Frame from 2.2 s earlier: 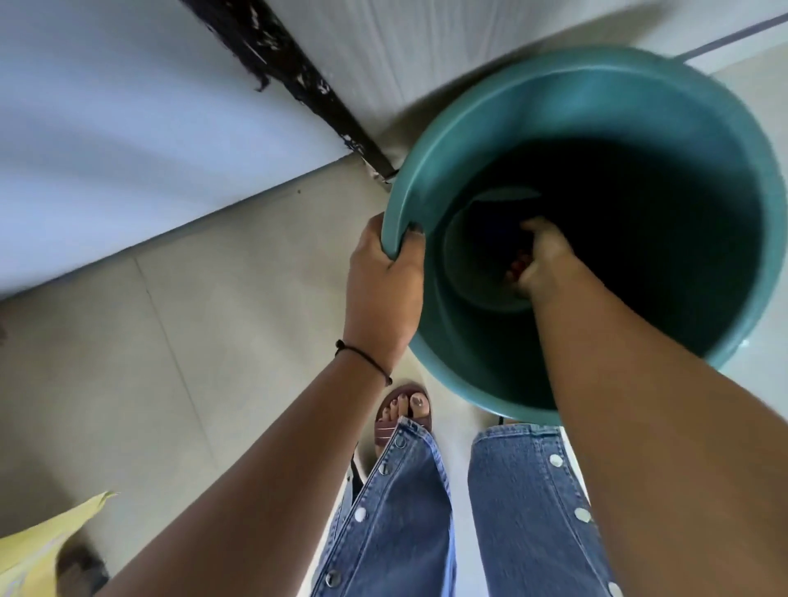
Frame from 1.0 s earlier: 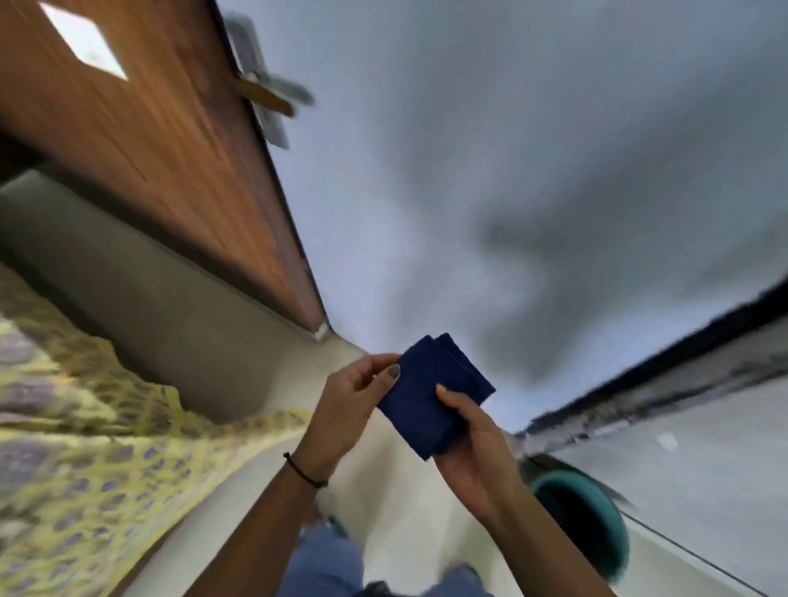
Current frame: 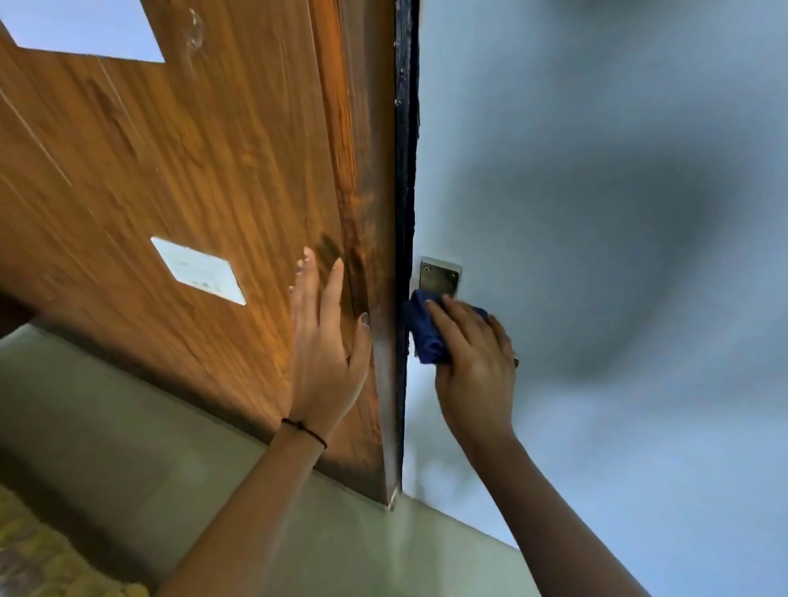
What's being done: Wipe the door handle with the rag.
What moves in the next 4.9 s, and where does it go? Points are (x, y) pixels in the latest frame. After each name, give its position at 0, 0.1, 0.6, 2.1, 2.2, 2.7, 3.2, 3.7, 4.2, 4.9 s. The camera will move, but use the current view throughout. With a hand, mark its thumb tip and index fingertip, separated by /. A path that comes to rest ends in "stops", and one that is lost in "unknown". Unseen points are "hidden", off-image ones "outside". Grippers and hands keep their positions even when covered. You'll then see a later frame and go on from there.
dark blue rag: (436, 326) (429, 328) (425, 322) (494, 359) (477, 352) (488, 355) (477, 372) (410, 344) (409, 343) (425, 345)
left hand: (365, 314)/(336, 258) (360, 295)/(334, 244) (367, 287)/(347, 232) (374, 294)/(344, 235) (374, 295)/(345, 237) (374, 290)/(344, 234) (376, 294)/(345, 235) (373, 302)/(349, 241) (368, 307)/(360, 247) (368, 310)/(359, 246)
right hand: (443, 345)/(437, 305) (427, 346)/(420, 309) (421, 326)/(432, 307) (498, 367)/(513, 346) (478, 359)/(493, 336) (495, 368)/(505, 339) (503, 365)/(499, 348) (436, 346)/(430, 329) (427, 345)/(422, 330) (442, 353)/(443, 337)

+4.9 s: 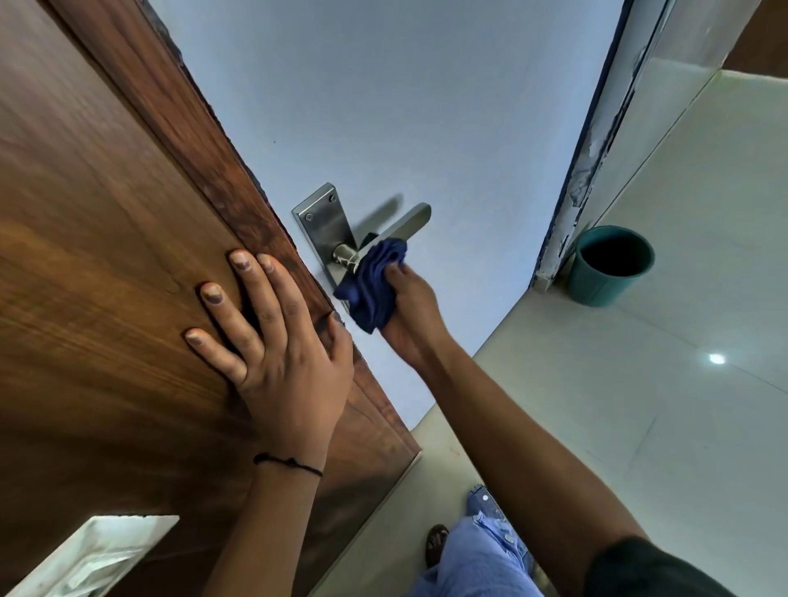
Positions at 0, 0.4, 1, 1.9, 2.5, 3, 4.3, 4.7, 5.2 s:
dark blue rag: (371, 286) (358, 301) (352, 298) (359, 264) (378, 248) (403, 228) (406, 259) (371, 280) (376, 247)
right hand: (386, 274)/(375, 260) (370, 286)/(357, 281) (356, 292)/(358, 280) (382, 279)/(354, 240) (386, 249)/(376, 230) (414, 238)/(394, 221) (411, 263)/(402, 235) (376, 284)/(365, 255) (382, 255)/(376, 240)

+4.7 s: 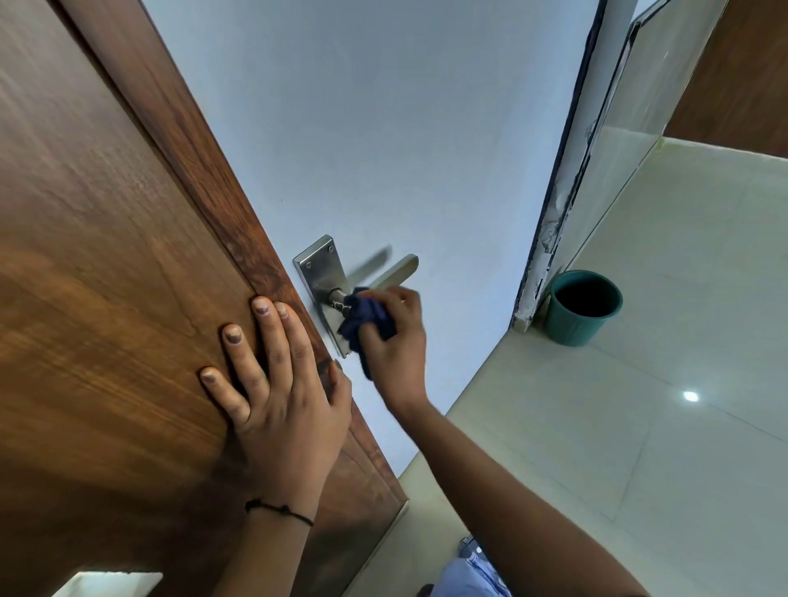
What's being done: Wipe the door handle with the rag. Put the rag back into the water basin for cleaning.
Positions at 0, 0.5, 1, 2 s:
dark blue rag: (364, 322) (368, 292) (466, 300) (742, 217)
left hand: (323, 355)/(272, 301) (321, 355)/(273, 303) (398, 322)/(351, 264) (717, 211)/(719, 211)
right hand: (369, 327)/(359, 299) (374, 299)/(369, 286) (474, 291)/(458, 272) (759, 208)/(741, 212)

